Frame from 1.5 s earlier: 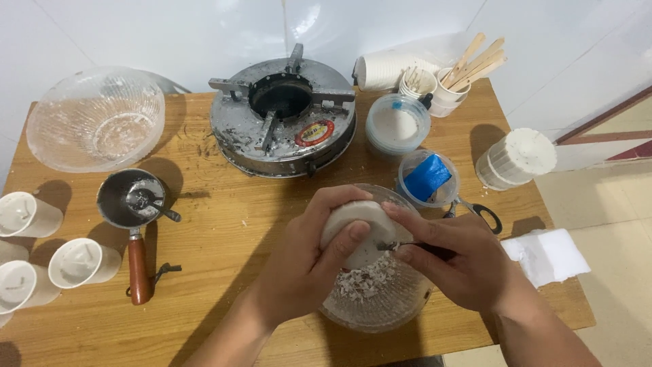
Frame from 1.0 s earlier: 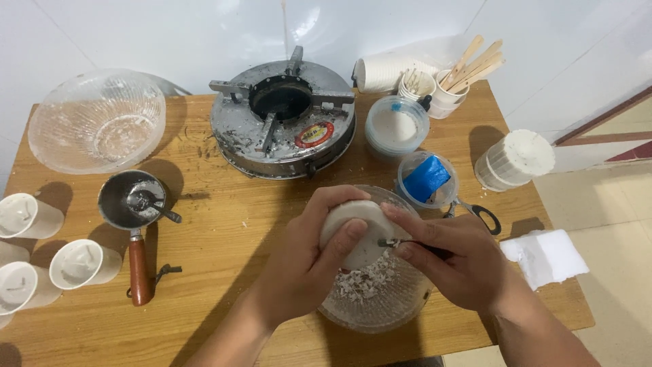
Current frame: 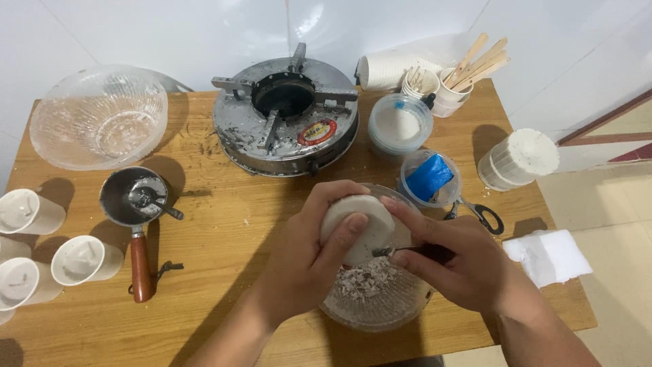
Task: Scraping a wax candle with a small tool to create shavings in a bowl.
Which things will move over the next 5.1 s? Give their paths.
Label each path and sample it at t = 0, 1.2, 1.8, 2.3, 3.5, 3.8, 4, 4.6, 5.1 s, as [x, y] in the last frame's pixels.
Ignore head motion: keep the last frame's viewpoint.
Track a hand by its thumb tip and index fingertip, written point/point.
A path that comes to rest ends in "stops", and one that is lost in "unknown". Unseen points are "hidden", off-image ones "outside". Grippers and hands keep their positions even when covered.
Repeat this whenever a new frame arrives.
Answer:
left hand: [360, 219]/[362, 195] [360, 221]/[363, 196] [360, 223]/[364, 197] [360, 222]/[365, 197] [362, 223]/[367, 198] [361, 223]/[367, 197] [362, 225]/[366, 198] [365, 228]/[369, 200] [368, 237]/[371, 205]

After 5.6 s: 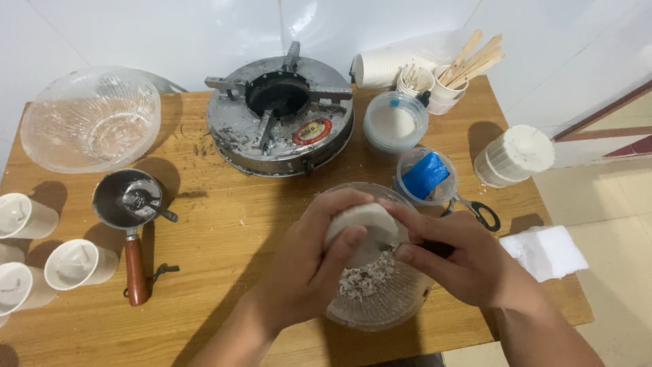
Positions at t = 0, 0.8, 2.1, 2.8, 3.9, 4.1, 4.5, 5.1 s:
white wax candle: [363, 234] [355, 222] [362, 234] [361, 238] stops
left hand: [356, 231]/[365, 201] [348, 217]/[356, 189] [352, 226]/[365, 198] [356, 229]/[366, 203] [353, 225]/[362, 201] stops
right hand: [400, 254]/[382, 203] [397, 245]/[382, 189] [404, 259]/[385, 194] [406, 257]/[385, 206] stops

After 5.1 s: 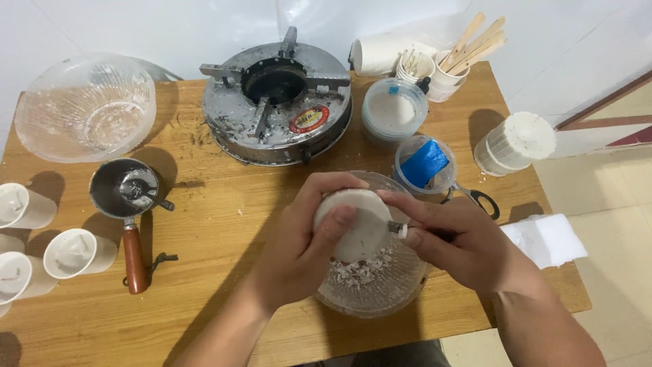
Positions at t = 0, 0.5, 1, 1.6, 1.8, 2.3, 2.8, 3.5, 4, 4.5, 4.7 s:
white wax candle: [352, 224] [310, 181] [325, 193] [330, 206] [329, 206] [327, 205] [327, 206] [327, 205] [326, 204] [325, 202] [324, 199]
small metal utility knife: [422, 231] [410, 215] [414, 198] [422, 198] [421, 200] [412, 207] [412, 205] [405, 213] [400, 221] [397, 227] [392, 230]
left hand: [347, 209]/[359, 187] [302, 161]/[310, 147] [324, 181]/[335, 157] [331, 198]/[344, 168] [327, 194]/[344, 167] [323, 191]/[341, 167] [323, 193]/[339, 168] [323, 192]/[339, 168] [320, 192]/[336, 168] [316, 188]/[334, 164] [314, 185]/[333, 164]
right hand: [408, 236]/[383, 191] [419, 226]/[392, 194] [426, 206]/[407, 191] [425, 206]/[414, 191] [425, 207]/[413, 191] [419, 213]/[407, 201] [417, 213]/[408, 199] [411, 221]/[401, 206] [408, 227]/[395, 209] [406, 233]/[393, 217] [401, 237]/[391, 224]

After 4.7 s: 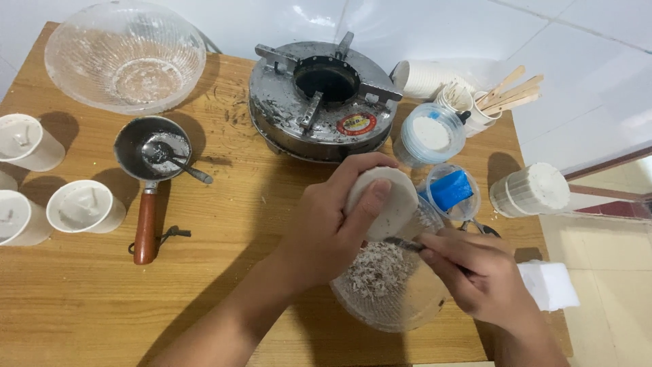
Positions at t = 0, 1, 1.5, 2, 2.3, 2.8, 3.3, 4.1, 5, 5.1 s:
small metal utility knife: [419, 248] [442, 227] [429, 233] [424, 242] [421, 246] [447, 224] [444, 224] [432, 228] [441, 225] [447, 222]
left hand: [383, 186]/[393, 170] [391, 196]/[398, 174] [389, 195]/[397, 174] [391, 197]/[398, 174] [388, 195]/[396, 174] [389, 196]/[398, 173] [391, 198]/[398, 176] [392, 198]/[397, 175] stops
right hand: [427, 256]/[419, 241] [448, 233]/[440, 222] [437, 244]/[428, 225] [436, 250]/[423, 234] [433, 253]/[420, 237] [454, 232]/[444, 221] [451, 232]/[442, 220] [442, 239]/[434, 224] [450, 238]/[440, 224] [454, 231]/[445, 220]

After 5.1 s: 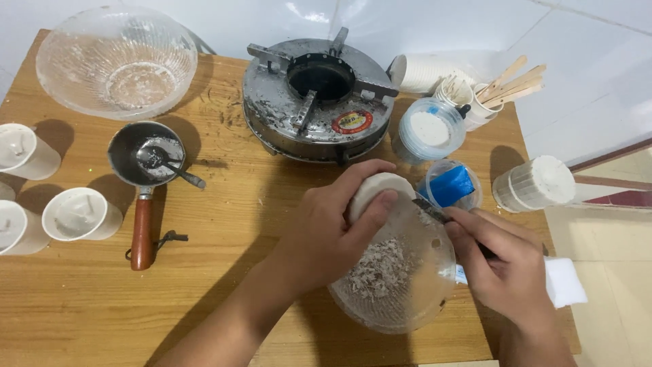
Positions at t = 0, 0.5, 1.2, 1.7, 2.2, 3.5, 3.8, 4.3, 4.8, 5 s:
white wax candle: [383, 205] [381, 204] [381, 203] [381, 202] [376, 196] [355, 188] [361, 195] [366, 202] stops
small metal utility knife: [445, 219] [434, 217] [422, 222] [414, 230] [439, 235] [446, 206] [425, 206] [421, 207] stops
left hand: [390, 197]/[394, 172] [389, 193]/[395, 179] [376, 181]/[397, 175] [373, 177]/[395, 171] [369, 169]/[395, 139] [328, 151]/[363, 149] [347, 155]/[383, 152] [345, 158]/[386, 171] [346, 160]/[385, 170] [346, 163]/[384, 170]
right hand: [453, 229]/[443, 218] [445, 228]/[438, 216] [433, 237]/[428, 219] [426, 243]/[415, 226] [448, 243]/[435, 226] [465, 228]/[452, 196] [451, 229]/[438, 205] [442, 230]/[434, 207] [442, 233]/[433, 210] [440, 234]/[430, 210]

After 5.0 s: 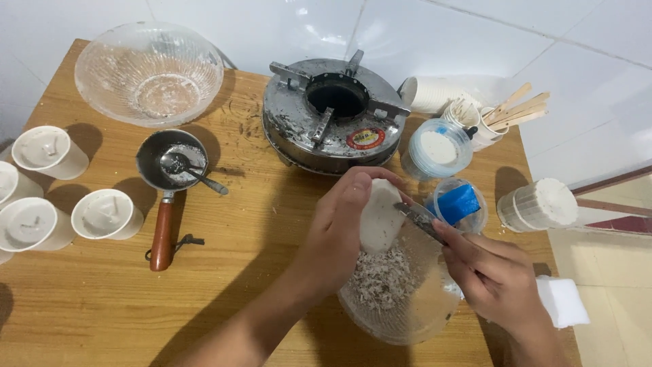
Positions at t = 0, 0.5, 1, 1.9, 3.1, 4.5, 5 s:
white wax candle: [380, 215] [379, 212] [379, 210] [381, 211] [382, 200] [389, 216] [389, 218]
small metal utility knife: [427, 224] [420, 230] [412, 240] [414, 238] [464, 210] [433, 228] [430, 234]
left hand: [365, 178]/[399, 186] [364, 175]/[399, 183] [360, 177]/[394, 179] [361, 176]/[396, 181] [359, 167]/[388, 163] [383, 180]/[403, 184] [385, 184]/[402, 185]
right hand: [448, 250]/[438, 226] [443, 255]/[434, 232] [437, 263]/[429, 240] [439, 262]/[433, 239] [484, 228]/[470, 247] [451, 250]/[439, 222] [447, 257]/[434, 229]

